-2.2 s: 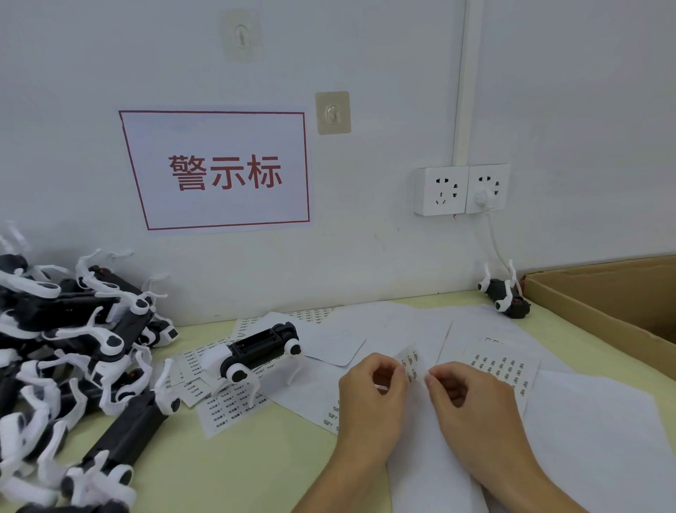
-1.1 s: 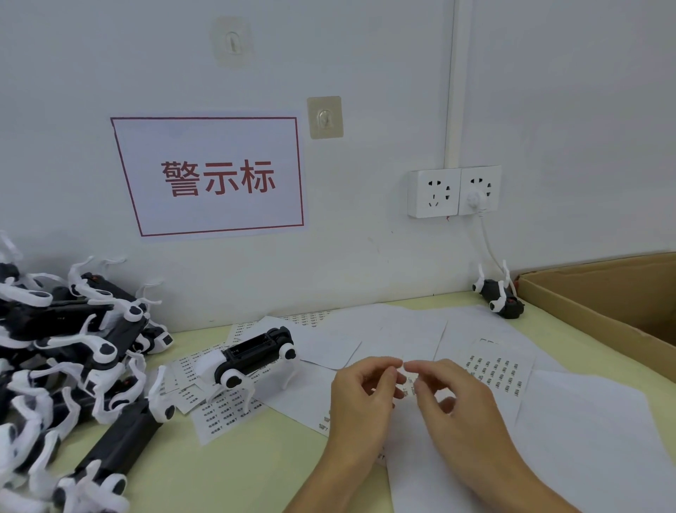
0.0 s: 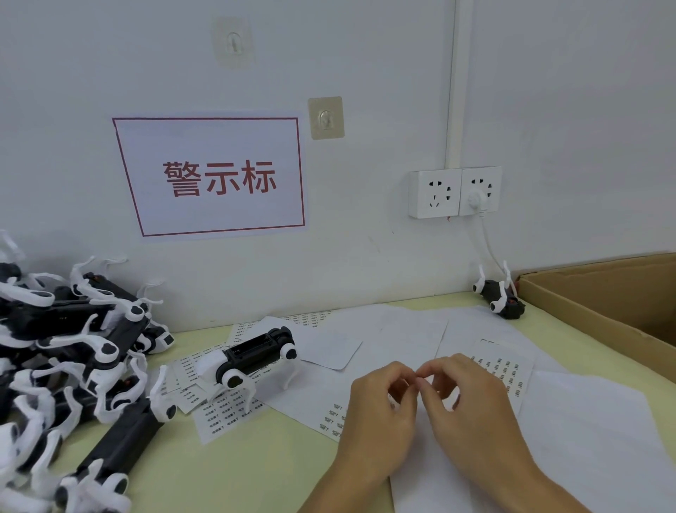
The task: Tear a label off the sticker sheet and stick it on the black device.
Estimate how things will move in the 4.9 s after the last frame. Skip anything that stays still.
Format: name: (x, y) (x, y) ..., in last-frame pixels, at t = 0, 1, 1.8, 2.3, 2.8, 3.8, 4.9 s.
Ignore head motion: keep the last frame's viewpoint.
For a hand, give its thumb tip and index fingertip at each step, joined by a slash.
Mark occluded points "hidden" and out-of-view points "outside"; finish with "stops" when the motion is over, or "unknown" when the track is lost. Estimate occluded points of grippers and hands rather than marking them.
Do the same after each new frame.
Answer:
black robot dog toy with white legs: (255, 353) (255, 353) (255, 353) (255, 353) (255, 353) (286, 335) (340, 383)
white sticker sheet: (425, 455) (424, 450) (419, 446) (421, 450) (409, 433) stops
small white label: hidden (413, 377) (401, 368) (416, 376) (416, 388) (415, 392) (404, 372)
left hand: (413, 384)/(427, 391) (395, 381)/(414, 379) (391, 365)/(398, 377) (409, 375)/(415, 386) (366, 331)/(389, 330) (300, 347)/(292, 305) (362, 370)/(361, 342)
right hand: (418, 385)/(412, 383) (420, 377)/(412, 382) (414, 379)/(398, 371) (421, 379)/(417, 384) (419, 388)/(417, 401) (414, 397)/(412, 406) (406, 379)/(409, 391)

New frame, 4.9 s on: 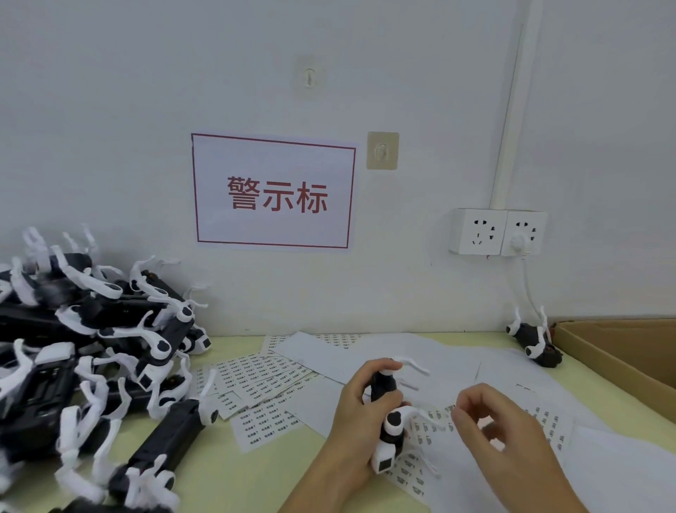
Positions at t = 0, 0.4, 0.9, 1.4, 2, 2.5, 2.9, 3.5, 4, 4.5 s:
small white label: (450, 408) (415, 354) (401, 371) (398, 381) stops
left hand: (403, 401)/(404, 372) (400, 401)/(404, 370) (401, 406)/(396, 351) (405, 407)/(401, 362) (400, 403)/(399, 362) (403, 404)/(399, 363) (403, 404)/(399, 363) (401, 403)/(398, 364) (403, 402)/(397, 362) (392, 392)/(394, 361)
right hand: (451, 416)/(457, 429) (416, 349)/(423, 360) (400, 364)/(405, 371) (394, 371)/(400, 383) (392, 372)/(398, 381) stops

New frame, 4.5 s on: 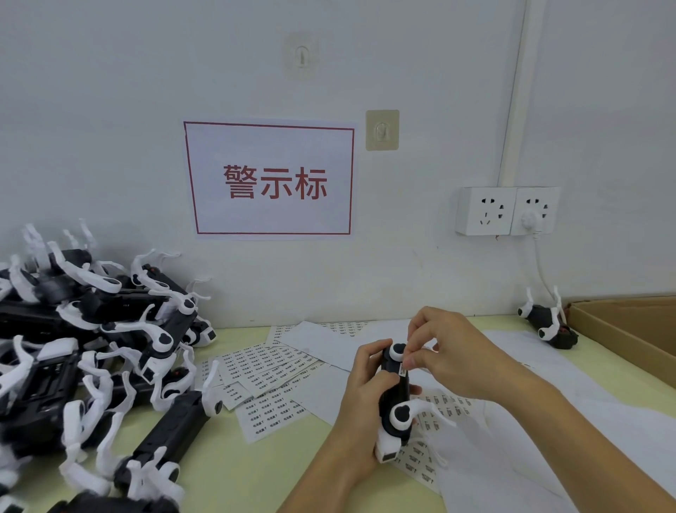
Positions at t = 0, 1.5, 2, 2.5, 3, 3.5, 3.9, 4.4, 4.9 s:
right hand: (399, 358)/(401, 367) (400, 358)/(400, 366) (399, 359)/(399, 365) (394, 360)/(398, 368) (392, 355)/(400, 361) (396, 359)/(404, 362) (384, 362)/(385, 344) (403, 370)/(386, 363) (388, 367)/(379, 359)

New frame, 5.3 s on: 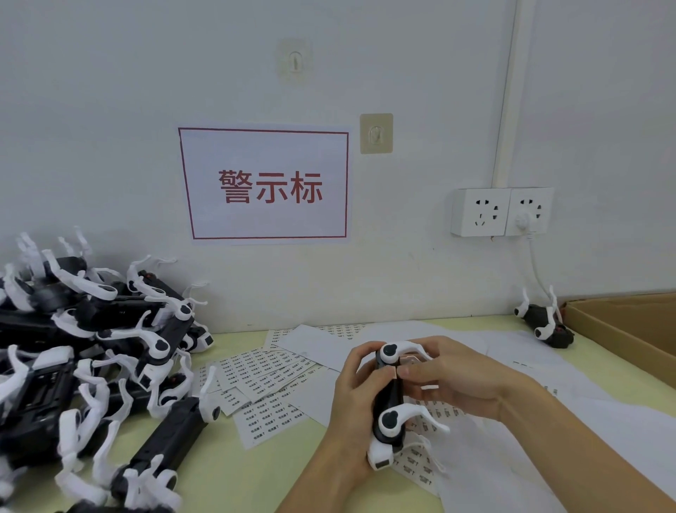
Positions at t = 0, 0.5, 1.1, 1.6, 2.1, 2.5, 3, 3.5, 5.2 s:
black robot dog toy with white legs: (388, 396) (391, 392) (392, 349) (391, 351) (391, 341) (400, 340) (409, 332) (437, 315) outside
small white label: (391, 370) (394, 369) (405, 336) (409, 346) (412, 343) (415, 340) (428, 341) (459, 316) hidden
left hand: (399, 374)/(395, 351) (400, 380)/(399, 343) (376, 352)/(362, 356) (365, 348)/(363, 348) (415, 341)/(391, 334) (388, 334)/(368, 320) (405, 341)/(384, 316) (409, 333)/(406, 305) outside
right hand: (394, 373)/(378, 367) (389, 343)/(373, 343) (416, 320)/(412, 316) (421, 327)/(409, 320) (418, 328)/(415, 317) (429, 323)/(425, 322) (443, 336)/(431, 309) (470, 310)/(447, 303) outside

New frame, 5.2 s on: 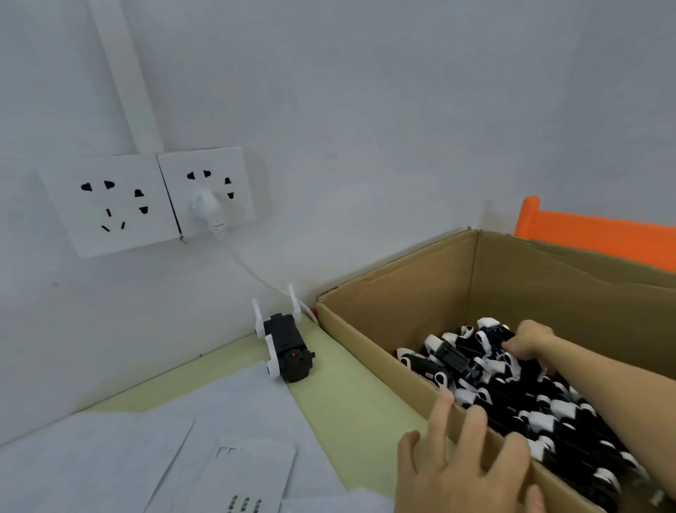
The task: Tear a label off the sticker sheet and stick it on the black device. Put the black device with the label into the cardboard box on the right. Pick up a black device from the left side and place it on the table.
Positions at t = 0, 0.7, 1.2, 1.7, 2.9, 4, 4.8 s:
left hand: (517, 489)/(495, 464) (508, 465)/(527, 430) (374, 410)/(397, 408) (9, 273)/(48, 262) unknown
right hand: (505, 343)/(517, 350) (438, 308)/(422, 289) outside unknown

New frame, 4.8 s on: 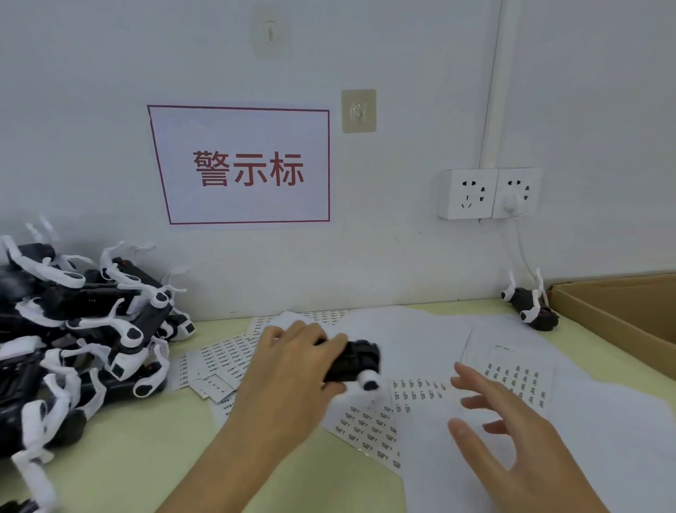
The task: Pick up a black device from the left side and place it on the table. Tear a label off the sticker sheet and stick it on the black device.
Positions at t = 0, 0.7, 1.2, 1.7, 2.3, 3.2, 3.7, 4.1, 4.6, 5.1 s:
black robot dog toy with white legs: (333, 362) (260, 360) stops
white sticker sheet: (435, 446) (435, 446) (435, 446) (395, 461) (356, 450) (371, 463) stops
left hand: (352, 380)/(351, 341) (319, 362)/(291, 276) (396, 420)/(383, 386) (394, 430)/(376, 382) (345, 405)/(347, 361) (361, 411)/(370, 398) (358, 389)/(366, 395) (358, 380)/(365, 389) (359, 382)/(364, 384) (357, 381)/(360, 391)
right hand: (445, 423)/(446, 363) (428, 489)/(415, 432) outside/(420, 472) (422, 471)/(403, 431) (385, 386)/(386, 370) (368, 388)/(364, 404) (368, 392)/(390, 416) (370, 393)/(381, 415) stops

